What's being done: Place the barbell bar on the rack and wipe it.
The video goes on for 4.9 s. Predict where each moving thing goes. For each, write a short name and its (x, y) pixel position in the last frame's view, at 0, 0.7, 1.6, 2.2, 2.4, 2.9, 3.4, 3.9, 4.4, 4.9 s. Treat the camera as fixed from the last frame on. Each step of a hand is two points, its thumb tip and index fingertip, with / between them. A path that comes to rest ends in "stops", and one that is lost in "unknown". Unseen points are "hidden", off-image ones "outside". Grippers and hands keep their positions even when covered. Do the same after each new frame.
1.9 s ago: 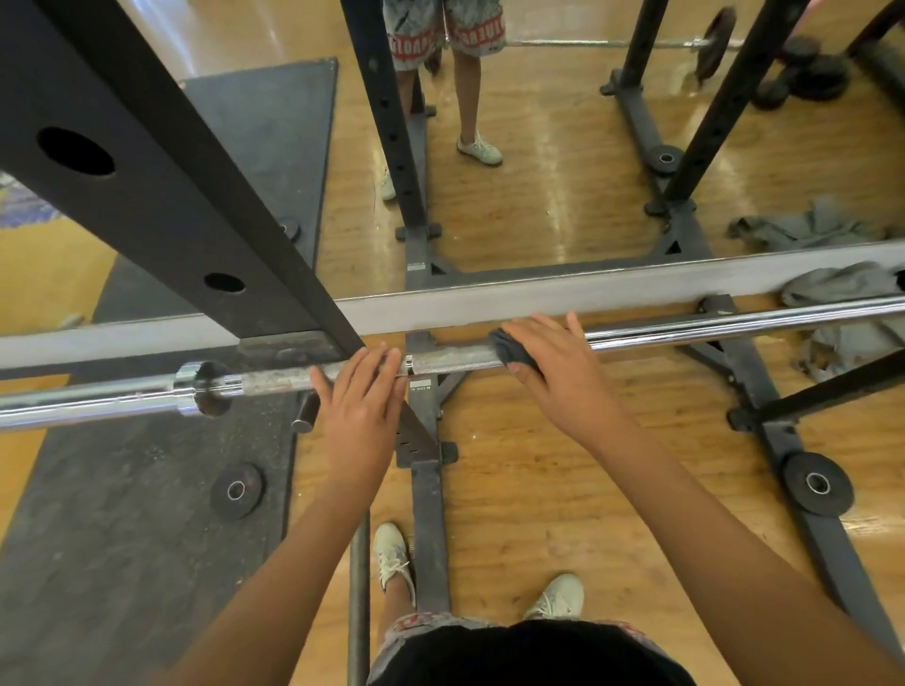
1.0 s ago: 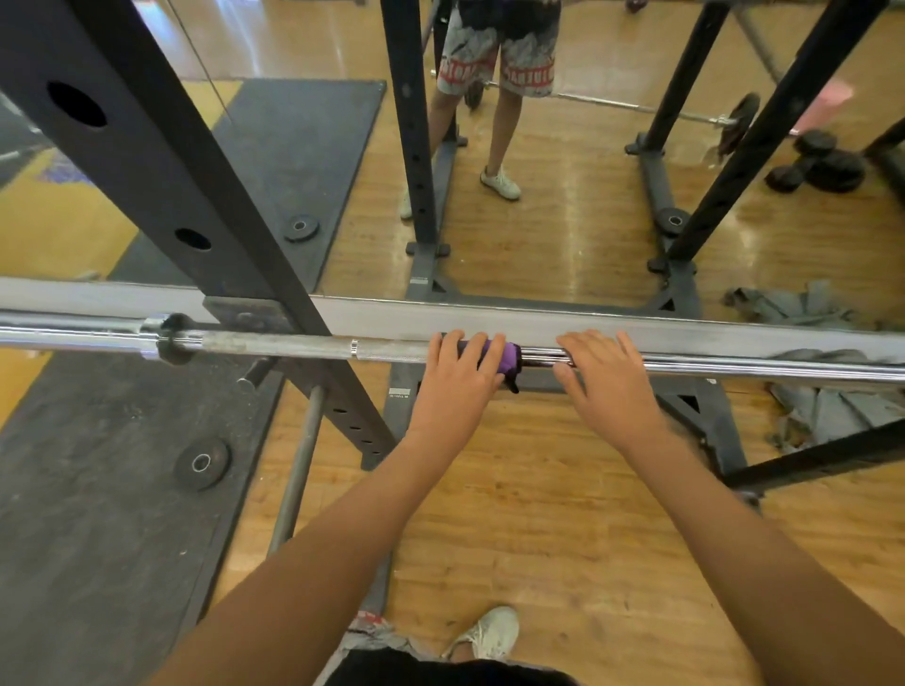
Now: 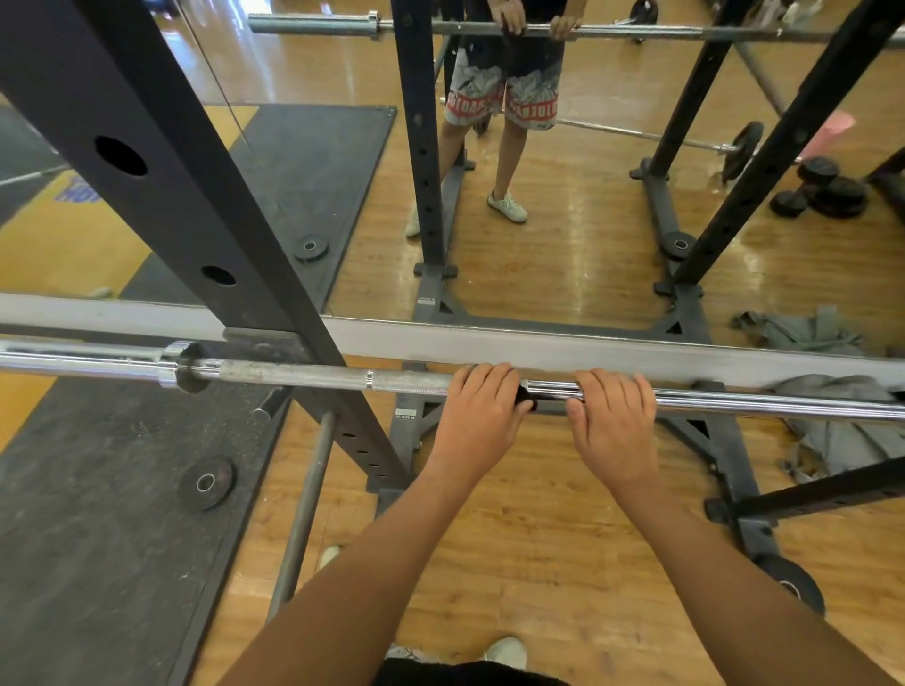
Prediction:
purple and dark gray cloth: (506, 390) (497, 384) (488, 380) (488, 383) (511, 384) (504, 387) (519, 389) (496, 392) (476, 395) (469, 381)
left hand: (523, 399)/(512, 378) (488, 410)/(510, 372) (463, 414)/(498, 370) (467, 407)/(502, 373) (491, 405)/(524, 376) (507, 400)/(508, 364) (484, 401)/(535, 377) (477, 400)/(513, 383) (447, 403)/(493, 381) (461, 401)/(494, 370)

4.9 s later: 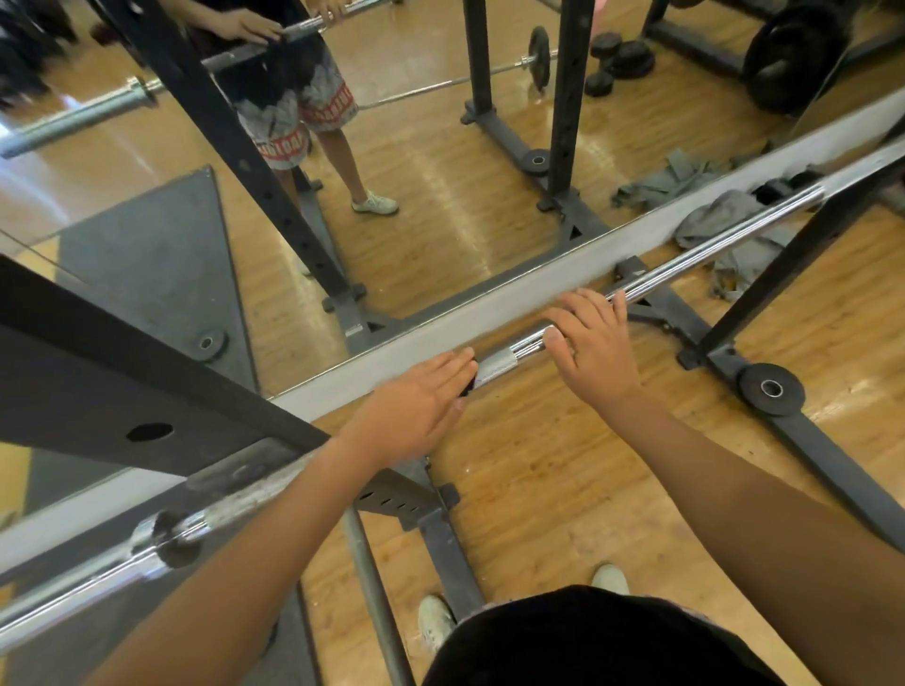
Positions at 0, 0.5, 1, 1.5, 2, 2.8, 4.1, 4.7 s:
purple and dark gray cloth: (458, 380) (447, 387) (452, 388) (457, 396) (450, 390) (437, 397) (442, 395) (411, 408)
left hand: (464, 403)/(474, 357) (434, 416)/(459, 381) (433, 402)/(461, 376) (423, 413)/(472, 385) (458, 427)/(460, 384) (427, 441)/(444, 368) (450, 413)/(434, 378) (415, 437)/(395, 394)

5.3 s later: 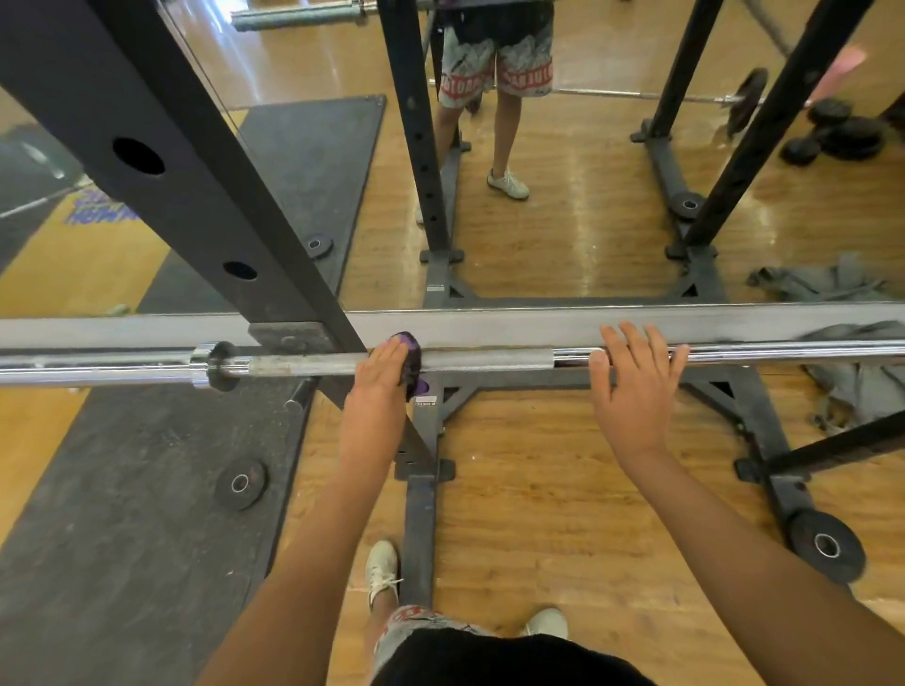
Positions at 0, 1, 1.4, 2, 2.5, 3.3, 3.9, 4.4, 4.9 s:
purple and dark gray cloth: (403, 362) (413, 359) (410, 358) (359, 362) (367, 359) (377, 362) (389, 359) (384, 357) (353, 361)
left hand: (394, 385)/(393, 344) (392, 403)/(409, 351) (387, 402)/(401, 354) (346, 405)/(352, 354) (360, 399)/(362, 350) (377, 418)/(368, 353) (406, 391)/(383, 350) (386, 401)/(374, 352) (352, 408)/(345, 354)
right hand: (607, 352)/(612, 331) (606, 351)/(609, 333) (482, 337)/(486, 325) (479, 345)/(488, 331) (477, 363)/(486, 339) stops

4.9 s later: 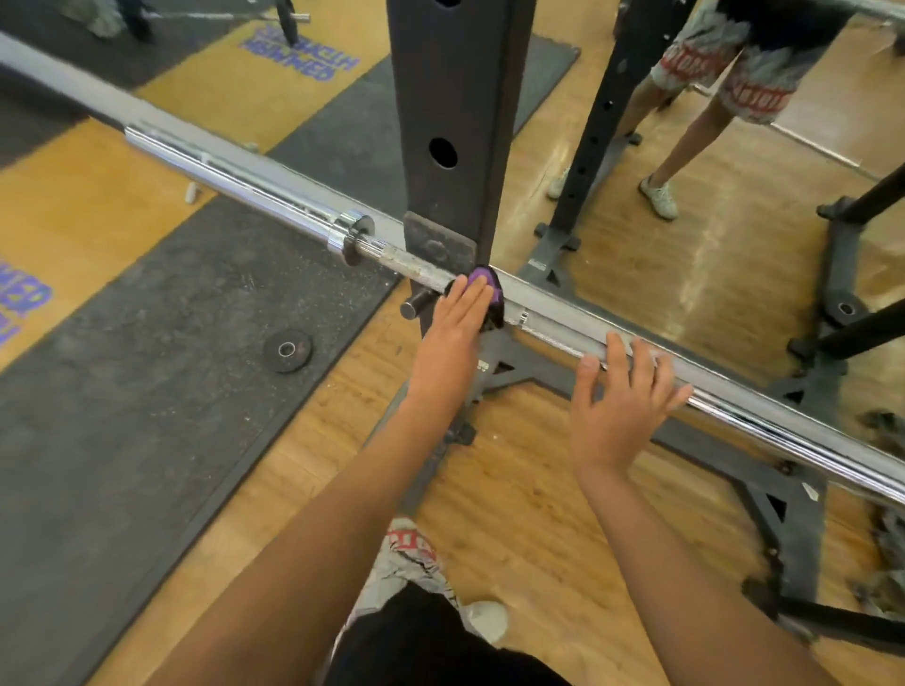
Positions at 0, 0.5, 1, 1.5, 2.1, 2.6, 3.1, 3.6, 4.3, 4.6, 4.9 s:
purple and dark gray cloth: (479, 296) (517, 313) (528, 317) (526, 320) (454, 291) (427, 275) (427, 281) (427, 267) (408, 267) (391, 245) (389, 254)
left hand: (455, 339)/(476, 285) (482, 363)/(522, 307) (488, 357)/(533, 315) (483, 353)/(531, 310) (399, 325)/(444, 288) (387, 299)/(431, 260) (411, 324)/(431, 272) (386, 289)/(433, 261) (364, 299)/(406, 258) (364, 277)/(386, 227) (376, 293)/(386, 237)

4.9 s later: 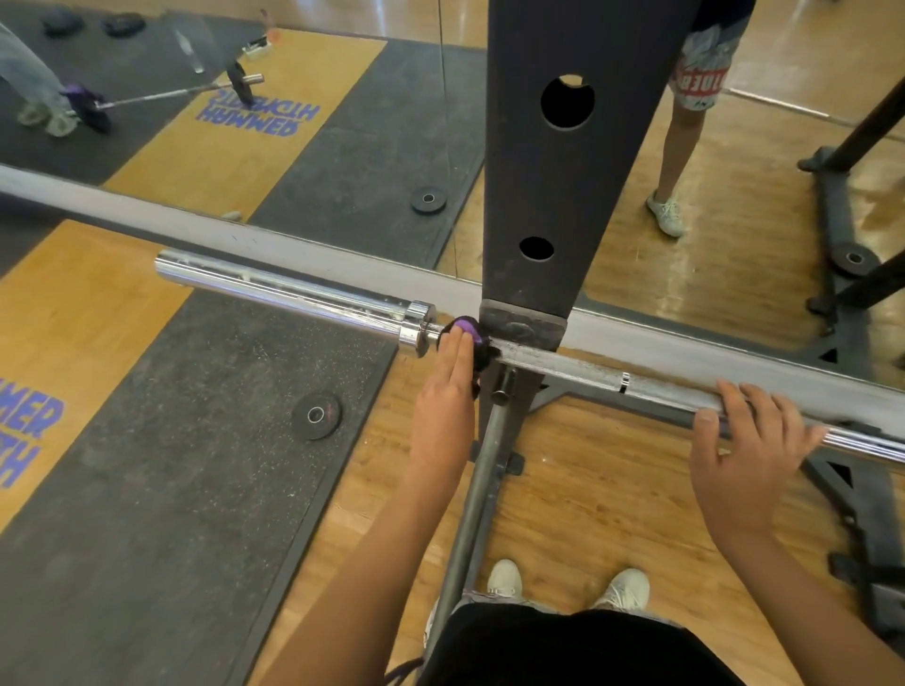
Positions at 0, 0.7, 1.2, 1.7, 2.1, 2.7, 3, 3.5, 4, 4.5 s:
purple and dark gray cloth: (465, 342) (466, 331) (495, 341) (486, 346) (503, 349) (495, 347) (497, 348) (422, 335) (365, 283) (380, 299)
left hand: (459, 384)/(460, 326) (480, 361)/(449, 320) (495, 379)/(480, 325) (478, 378)/(464, 327) (515, 368)/(488, 329) (506, 384)/(493, 338) (505, 378)/(494, 335) (422, 370)/(415, 319) (359, 311)/(361, 273) (382, 332)/(381, 290)
right hand: (717, 410)/(726, 387) (718, 409)/(726, 388) (714, 407)/(723, 385) (716, 407)/(726, 384) (716, 407)/(724, 385) (706, 410)/(703, 384) (694, 414)/(697, 382) (520, 387)/(510, 352) (388, 328)/(402, 286) (391, 355)/(418, 272)

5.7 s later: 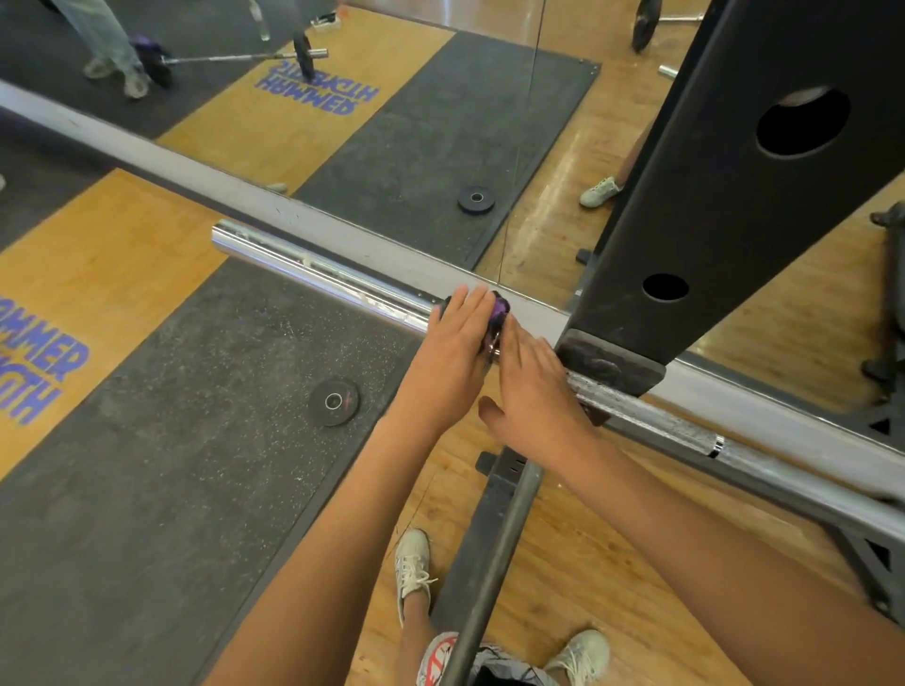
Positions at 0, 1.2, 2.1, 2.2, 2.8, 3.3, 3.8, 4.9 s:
purple and dark gray cloth: (484, 315) (459, 311) (387, 287) (387, 285) (393, 285) (403, 290) (395, 283) (394, 290)
left hand: (478, 335)/(486, 302) (460, 328)/(473, 304) (395, 317)/(402, 275) (395, 320)/(402, 278) (402, 312)/(408, 278) (411, 307)/(418, 285) (402, 299)/(413, 283) (410, 311)/(411, 284)
right hand: (479, 394)/(509, 309) (469, 392)/(510, 313) (452, 343)/(454, 298) (451, 343)/(449, 307) (453, 350)/(466, 312) (455, 359)/(458, 318) (457, 356)/(457, 316) (456, 350)/(457, 316)

